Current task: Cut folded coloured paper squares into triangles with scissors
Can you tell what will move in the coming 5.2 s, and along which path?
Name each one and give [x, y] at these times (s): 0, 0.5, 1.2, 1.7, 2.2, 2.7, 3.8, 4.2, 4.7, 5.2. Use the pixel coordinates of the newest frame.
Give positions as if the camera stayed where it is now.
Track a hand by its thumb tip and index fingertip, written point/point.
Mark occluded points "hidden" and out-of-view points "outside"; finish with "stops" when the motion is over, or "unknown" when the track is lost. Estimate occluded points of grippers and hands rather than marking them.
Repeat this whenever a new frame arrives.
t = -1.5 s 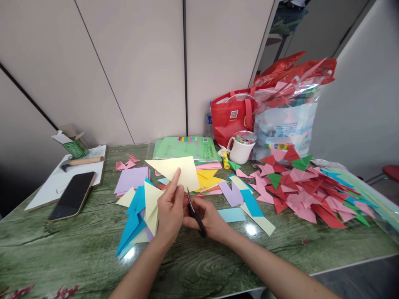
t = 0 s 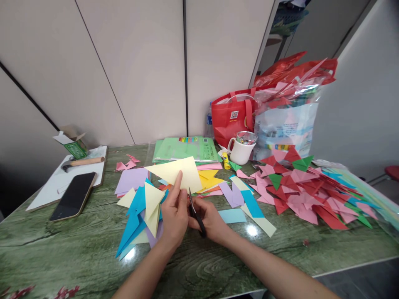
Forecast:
pale cream folded paper: [178, 172] [179, 172] [180, 173] [180, 172] [180, 173] [182, 176] [181, 176] [185, 180] stops
left hand: [185, 190]/[177, 173] [185, 190]/[177, 174] [187, 191]/[181, 174] [187, 190]/[177, 172] [184, 186]/[180, 171] [187, 189]/[184, 172] [187, 189]/[182, 171] [191, 192]/[187, 173] stops
right hand: [181, 225]/[186, 215] [181, 222]/[189, 216] [181, 221]/[188, 214] [182, 218]/[188, 212] [183, 218]/[186, 208] [184, 217]/[188, 210] [184, 214]/[188, 210] [184, 216]/[191, 210] stops

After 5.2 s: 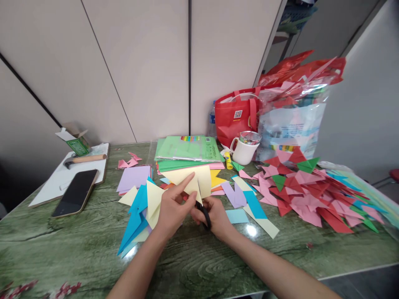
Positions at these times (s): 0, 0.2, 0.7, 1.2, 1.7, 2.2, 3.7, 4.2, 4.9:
left hand: [195, 192]/[190, 174] [196, 193]/[193, 174] [198, 195]/[196, 176] [198, 195]/[196, 175] [199, 195]/[197, 176] [198, 196]/[197, 176] [200, 198]/[200, 176] [200, 198]/[200, 176] [200, 199]/[203, 177]
right hand: [187, 212]/[192, 207] [186, 211]/[191, 205] [188, 212]/[192, 197] [188, 209]/[194, 196] [187, 209]/[196, 203] [188, 207]/[194, 198] [188, 205]/[193, 192] [188, 207]/[193, 195] [188, 209]/[192, 199]

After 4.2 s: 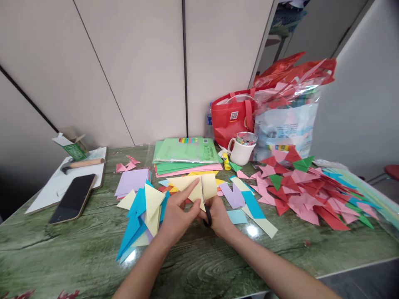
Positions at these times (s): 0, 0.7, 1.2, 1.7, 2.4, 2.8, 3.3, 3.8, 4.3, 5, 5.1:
black-handled scissors: [206, 211] [206, 208] [206, 209] [212, 201] [220, 192] [217, 193] [224, 190] [221, 191] [199, 212] [194, 214] [195, 214]
pale cream folded paper: [191, 184] [190, 185] [190, 186] [144, 185] [149, 204] stops
pale cream paper offcut strip: [209, 186] [211, 189] [212, 189] [220, 191] [232, 195] stops
bright yellow folded paper: [211, 174] [211, 174] [211, 174] [211, 174] [211, 174] [197, 183] [202, 182] [204, 171] [181, 177] stops
left hand: [198, 200]/[198, 178] [198, 201]/[201, 179] [198, 202]/[201, 179] [158, 182]/[144, 172] [177, 200]/[187, 195] [178, 193]/[189, 177] [188, 197]/[199, 186] [196, 197]/[198, 184] [177, 182]/[174, 171] [182, 185]/[177, 170] [183, 186]/[178, 170]

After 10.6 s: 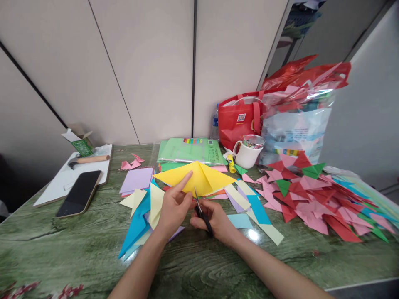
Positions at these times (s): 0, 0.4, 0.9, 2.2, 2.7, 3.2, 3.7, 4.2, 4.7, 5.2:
bright yellow folded paper: [196, 179] [195, 179] hidden [201, 183] [200, 183] [199, 184] [200, 185] [202, 186] [202, 186] [190, 184]
right hand: [189, 224]/[192, 214] [190, 221]/[192, 214] [190, 221]/[192, 215] [189, 221]/[197, 214] [190, 217]/[195, 211] [190, 218]/[193, 213] [191, 220]/[196, 211] [192, 217]/[193, 209] [191, 215]/[195, 210] [190, 230]/[187, 209]

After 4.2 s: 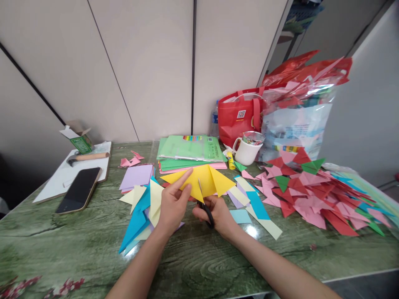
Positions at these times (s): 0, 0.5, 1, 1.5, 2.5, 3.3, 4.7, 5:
black-handled scissors: [204, 208] [205, 207] [198, 213] [198, 212] [207, 210] stops
bright yellow folded paper: [201, 181] [201, 181] [189, 179] [191, 181] [199, 184] stops
left hand: [193, 185]/[191, 169] [192, 185]/[189, 170] [182, 178]/[179, 166] [185, 179]/[184, 168] [197, 186]/[196, 175] stops
right hand: [191, 212]/[192, 204] [190, 210]/[194, 205] [189, 223]/[186, 203] [190, 224]/[185, 197] [195, 216]/[196, 207] [188, 219]/[197, 208] [189, 214]/[198, 206] [190, 214]/[199, 208]

